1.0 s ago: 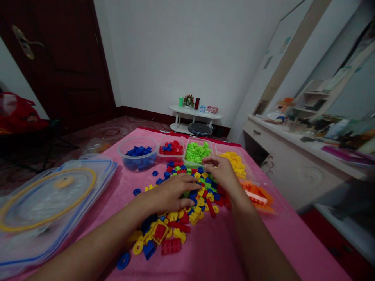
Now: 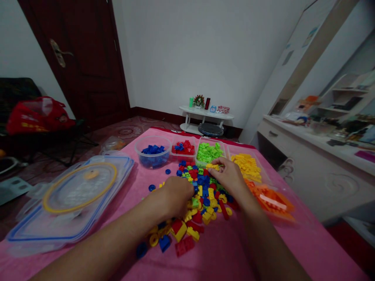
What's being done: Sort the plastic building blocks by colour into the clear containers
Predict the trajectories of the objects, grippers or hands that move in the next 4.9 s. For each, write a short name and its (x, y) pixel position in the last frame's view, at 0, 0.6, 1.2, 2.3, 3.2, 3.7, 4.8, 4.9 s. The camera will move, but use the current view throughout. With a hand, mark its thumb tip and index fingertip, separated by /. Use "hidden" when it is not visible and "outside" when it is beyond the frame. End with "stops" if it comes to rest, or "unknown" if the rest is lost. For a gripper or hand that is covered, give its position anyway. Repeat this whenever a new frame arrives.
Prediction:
handful of yellow blocks: (212, 166) (200, 166) (206, 175) hidden hidden hidden hidden hidden
left hand: (184, 209)/(185, 202) (200, 172)/(195, 177) (202, 170)/(205, 161) (190, 164)/(195, 161) (194, 179)/(199, 179) (190, 183)/(194, 181) (182, 159)/(187, 159) (182, 156)/(188, 159)
right hand: (211, 169)/(212, 165) (204, 163)/(199, 160) (204, 160)/(200, 165) (239, 140)/(236, 140) (207, 175)/(202, 170) (209, 177)/(207, 175) (196, 169)/(195, 167) (190, 165)/(189, 161)

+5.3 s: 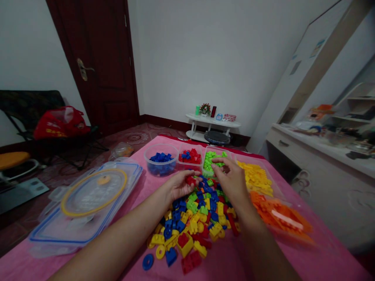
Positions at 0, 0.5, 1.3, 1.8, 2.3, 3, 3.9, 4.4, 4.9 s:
small blue block: (186, 155) (186, 150) (187, 143) hidden hidden hidden hidden hidden hidden
left hand: (195, 173)/(200, 173) (197, 150)/(198, 146) (189, 150)/(191, 142) (180, 143)/(176, 142) (191, 155)/(190, 153) (189, 154)/(190, 153) (193, 157)/(191, 155) (194, 157)/(192, 155) (193, 154)/(193, 152)
right hand: (214, 165)/(212, 162) (216, 166)/(212, 166) (210, 169)/(206, 169) (209, 170)/(204, 170) (213, 169)/(208, 169) (212, 169)/(208, 169) stops

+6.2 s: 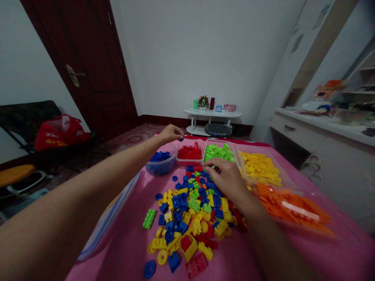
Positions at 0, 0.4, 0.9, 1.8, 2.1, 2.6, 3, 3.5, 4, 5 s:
small blue pieces: hidden hidden hidden hidden hidden hidden (204, 196) (192, 187) hidden hidden
left hand: (182, 138)/(183, 137) (179, 141)/(182, 140) (194, 156)/(196, 152) (198, 174)/(202, 175) (187, 177)/(188, 179) (186, 217)/(187, 203) (196, 199)/(182, 195) (196, 162)/(206, 177) (168, 145)/(166, 143) (195, 212)/(194, 203)
right hand: (208, 167)/(203, 167) (210, 166)/(205, 165) (216, 163)/(211, 163) (211, 180)/(205, 176) (202, 196)/(197, 190) (214, 194)/(205, 190) (208, 200)/(205, 196) (195, 177)/(191, 165) (196, 176)/(191, 174) (209, 194)/(201, 190)

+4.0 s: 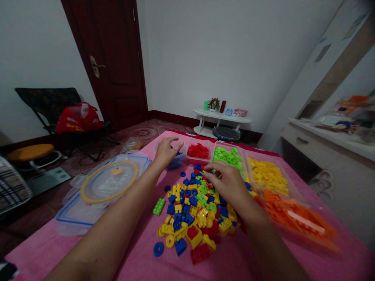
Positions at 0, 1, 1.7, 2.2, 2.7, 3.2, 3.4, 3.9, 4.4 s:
small green block: hidden (214, 190) (210, 174) (231, 151) hidden hidden hidden hidden hidden
flat green rectangular brick: (159, 206) (159, 206) (159, 206) (159, 206) (178, 193) (197, 180) hidden hidden hidden
green building blocks: hidden hidden hidden hidden hidden hidden hidden (221, 200) (212, 175)
left hand: (182, 142)/(180, 139) (202, 206)/(202, 199) (203, 176)/(207, 178) (200, 159)/(202, 161) (196, 156)/(198, 158) (197, 160)/(197, 162) (205, 185)/(210, 183) (204, 196)/(207, 196) (205, 169)/(207, 171)
right hand: (207, 173)/(203, 171) (216, 193)/(209, 188) (207, 181)/(201, 168) (217, 166)/(221, 152) (161, 217)/(156, 216) (198, 173)/(191, 172) (227, 161)/(221, 161) (222, 213)/(211, 202) (211, 178)/(211, 180)

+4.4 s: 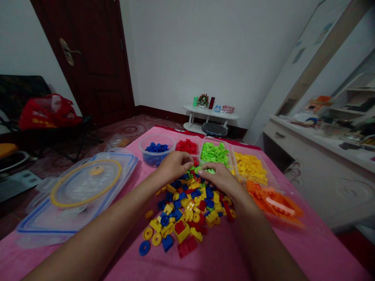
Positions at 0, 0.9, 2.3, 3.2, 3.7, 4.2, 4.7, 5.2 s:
small yellow block: hidden hidden (193, 158) (211, 160) hidden hidden hidden hidden
left hand: (192, 164)/(194, 166) (197, 172)/(200, 169) (197, 163)/(192, 161) (200, 168)/(209, 157) (207, 187)/(213, 176) (219, 229)/(224, 211) (199, 194)/(203, 189) (209, 200)/(213, 195)
right hand: (198, 173)/(198, 175) (236, 145)/(226, 147) (201, 175)/(202, 169) (203, 160)/(203, 157) (250, 162)/(255, 154) (234, 181)/(225, 176) (210, 182)/(201, 167) unknown

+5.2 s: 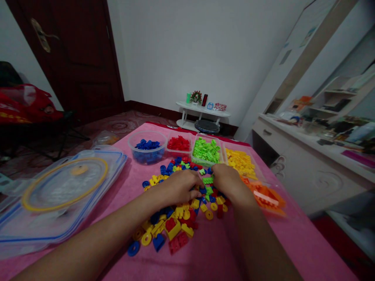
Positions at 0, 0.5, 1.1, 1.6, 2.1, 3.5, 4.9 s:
long green brick: hidden hidden (187, 185) (187, 185) (187, 185) (180, 165) (199, 155)
left hand: (200, 196)/(204, 190) (191, 178)/(194, 174) (190, 170)/(191, 167) (189, 170)/(191, 170) (189, 171)/(191, 172) (178, 169)/(178, 169) (190, 161)/(190, 158)

